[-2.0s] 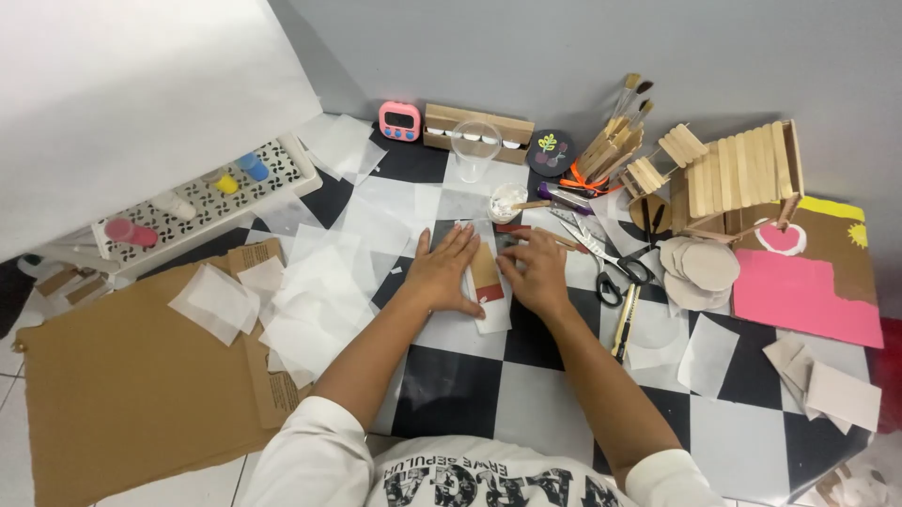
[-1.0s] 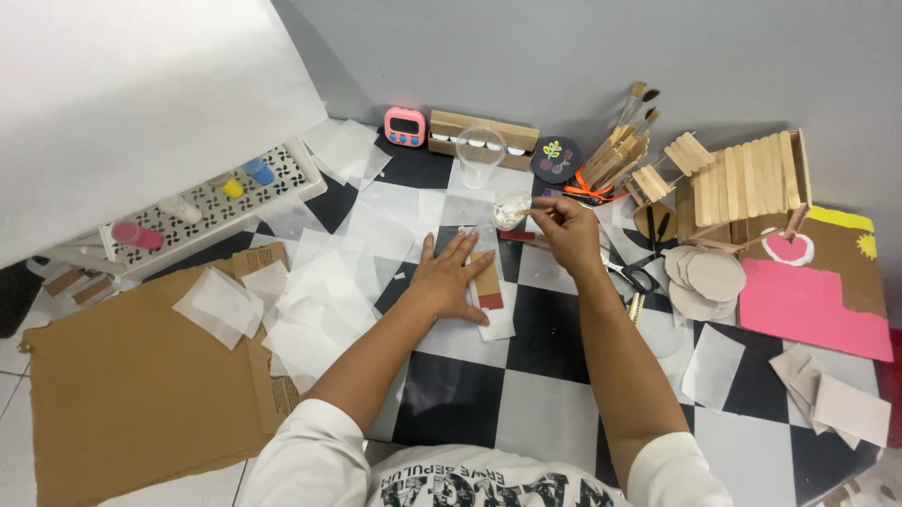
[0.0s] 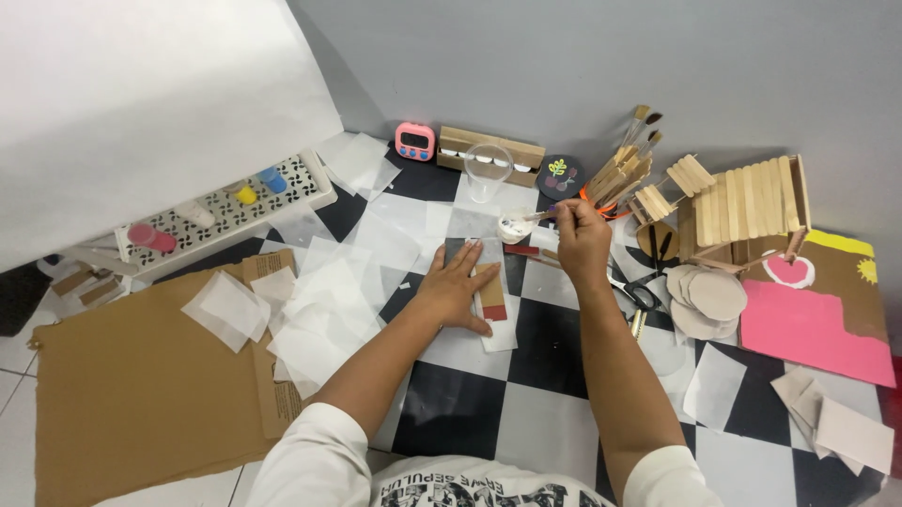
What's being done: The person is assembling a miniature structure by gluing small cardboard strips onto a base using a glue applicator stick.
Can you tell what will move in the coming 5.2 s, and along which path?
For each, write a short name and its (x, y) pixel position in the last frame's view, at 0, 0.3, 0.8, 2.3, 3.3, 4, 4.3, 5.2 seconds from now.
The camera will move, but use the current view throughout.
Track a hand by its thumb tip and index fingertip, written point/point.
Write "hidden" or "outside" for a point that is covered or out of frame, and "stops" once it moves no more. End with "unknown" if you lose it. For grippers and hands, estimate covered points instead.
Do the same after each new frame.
wooden glue applicator stick: (541, 215) (538, 212) (528, 209) (555, 221) (527, 271) (525, 265) (527, 271) (533, 279)
small cup of white glue: (514, 227) (520, 225) (518, 227) (538, 241) stops
right hand: (562, 207)/(555, 207) (551, 204)/(546, 204) (527, 207)/(530, 207) (582, 203)/(580, 194) (542, 263)/(554, 253) (541, 263)/(551, 255) (546, 265)/(557, 258) (539, 274)/(553, 256)

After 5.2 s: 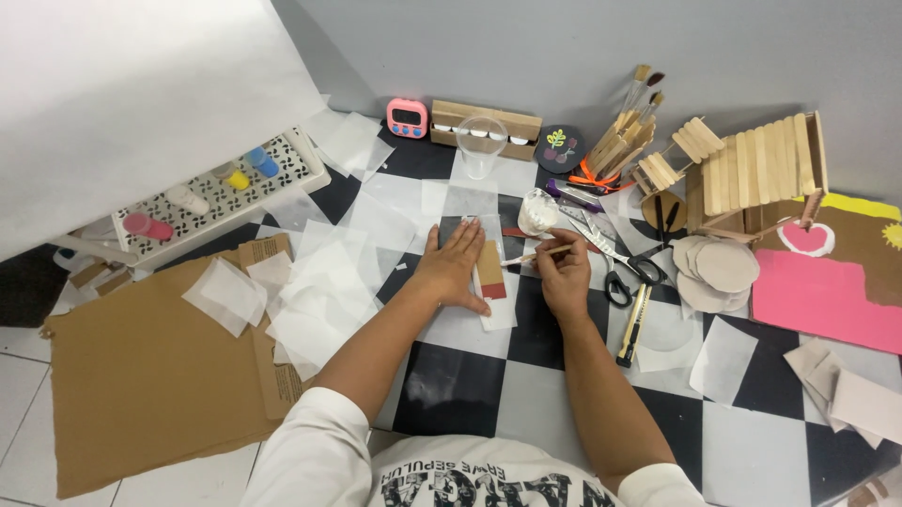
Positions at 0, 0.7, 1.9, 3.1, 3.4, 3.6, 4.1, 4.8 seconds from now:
wooden glue applicator stick: (531, 256) (531, 260) (511, 259) (510, 254) (511, 263) (520, 284) (534, 276) (509, 260)
right hand: (539, 250)/(553, 231) (542, 247)/(548, 244) (519, 278)/(518, 263) (519, 275)/(515, 255) (526, 287)/(517, 266) (538, 311)/(527, 288) (548, 292)/(540, 269) (520, 281)/(518, 269)

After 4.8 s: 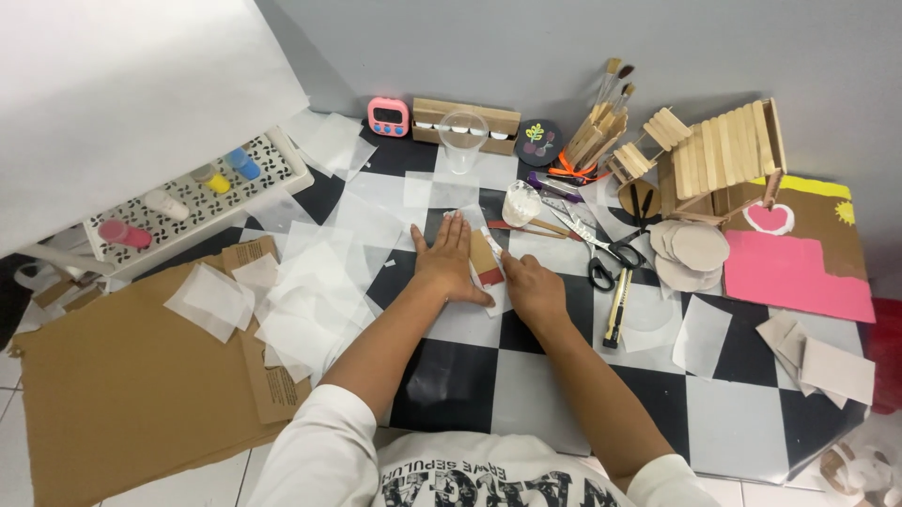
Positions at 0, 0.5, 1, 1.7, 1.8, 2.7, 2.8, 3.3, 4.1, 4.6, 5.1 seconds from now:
wooden glue applicator stick: (498, 251) (497, 243) (509, 282) (495, 249) (497, 254) (496, 248) (499, 254) (529, 289) (549, 214) stops
right hand: (509, 271)/(506, 260) (505, 256)/(505, 247) (521, 300)/(519, 289) (504, 268)/(502, 258) (507, 274)/(505, 263) (506, 267)/(506, 268) (510, 273)/(511, 272) (537, 299)/(539, 298) (519, 256)/(530, 233) (510, 289)/(513, 264) (506, 287)/(502, 267)

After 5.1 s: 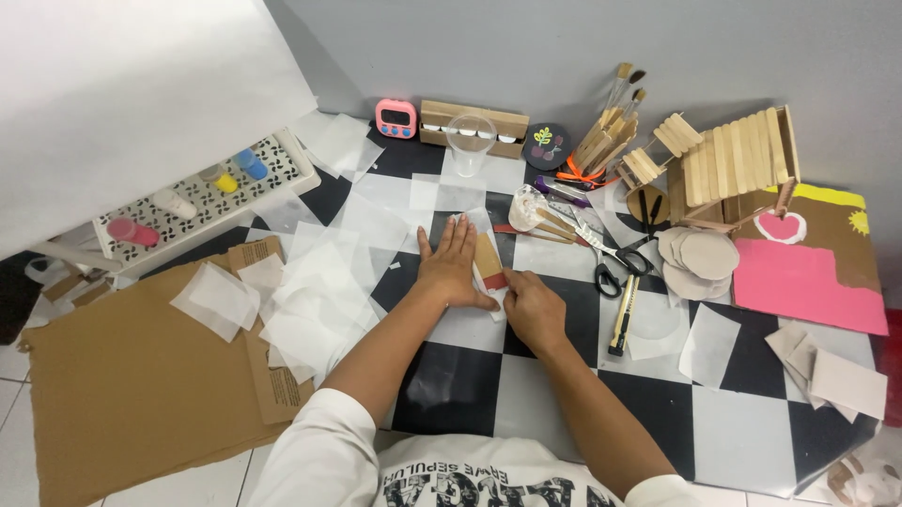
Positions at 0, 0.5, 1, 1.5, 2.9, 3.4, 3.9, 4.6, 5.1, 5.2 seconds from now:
left hand: (498, 307)/(471, 229) (500, 307)/(475, 228) (502, 307)/(497, 242) (499, 307)/(493, 243) (500, 308)/(494, 250) (501, 308)/(494, 250) (500, 300)/(487, 242) (511, 273)/(479, 219) (511, 294)/(483, 219) (511, 294)/(485, 217)
right hand: (510, 292)/(507, 271) (509, 293)/(498, 273) (510, 294)/(498, 277) (493, 278)/(495, 260) (502, 298)/(502, 286) (501, 298)/(505, 282) (498, 299)/(502, 290) (497, 305)/(512, 313) (505, 329)/(524, 338) (506, 333)/(525, 340)

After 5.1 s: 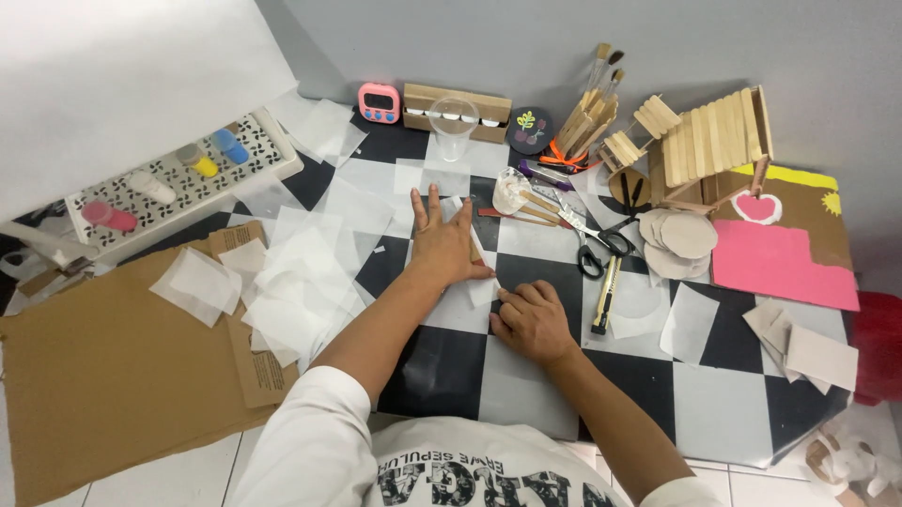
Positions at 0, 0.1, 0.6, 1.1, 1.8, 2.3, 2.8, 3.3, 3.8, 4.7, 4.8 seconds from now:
brown and red cardboard strip in translucent paper: (472, 253) (474, 253) (470, 249) (467, 248) (471, 250) (465, 251) (470, 269) (471, 270) (472, 272) hidden hidden
left hand: (494, 275)/(466, 202) (494, 275)/(468, 200) (491, 280)/(460, 199) (488, 282)/(457, 200) (490, 278)/(466, 215) (449, 232)/(463, 220) (465, 246)/(466, 243) (466, 249)/(465, 249) (469, 251)/(469, 252) (475, 284)/(483, 250) (479, 290)/(488, 255)
right hand: (489, 310)/(508, 319) (490, 315)/(509, 322) (499, 261)/(483, 241) (471, 250)/(462, 207) (488, 236)/(484, 226) (477, 274)/(490, 249) (510, 260)/(520, 236) (481, 275)/(491, 264) stops

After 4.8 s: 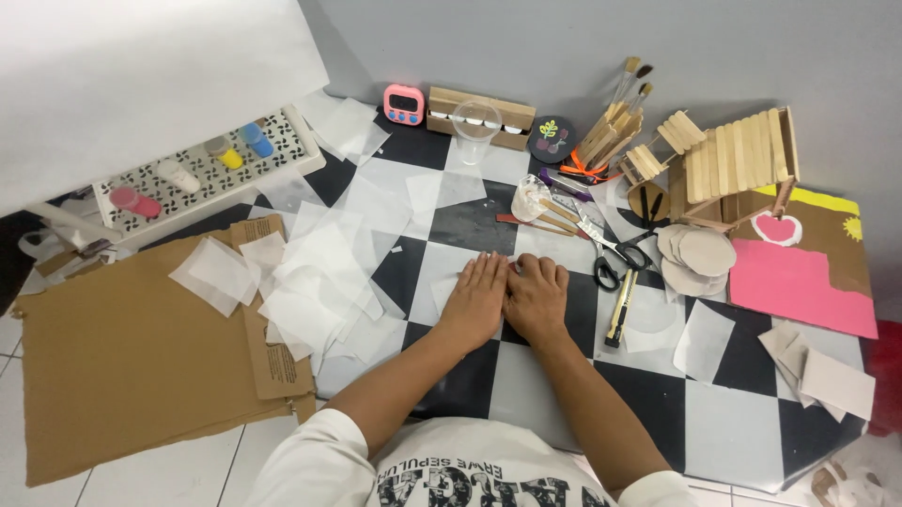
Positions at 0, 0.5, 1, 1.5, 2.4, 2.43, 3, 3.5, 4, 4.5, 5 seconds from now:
brown and red cardboard strip in translucent paper: hidden hidden (487, 282) (489, 283) (488, 285) (488, 284) (503, 256) (494, 238) (498, 238) (484, 225) (488, 222)
left hand: (493, 296)/(505, 261) (485, 303)/(492, 269) (483, 309)/(473, 275) (481, 310)/(472, 278) (483, 268)/(473, 263) (485, 269)/(474, 265) (502, 260)/(497, 250) (487, 243)/(486, 253) (482, 228)/(480, 242) (456, 215)/(464, 230) (458, 218)/(471, 227)
right hand: (501, 278)/(507, 278) (497, 279)/(504, 264) (496, 286)/(515, 261) (497, 283)/(528, 260) (499, 286)/(536, 256) (500, 286)/(536, 253) (505, 259)/(502, 255) (490, 273)/(518, 219) (499, 265)/(512, 231) (515, 251)/(530, 215) (503, 250)/(505, 247)

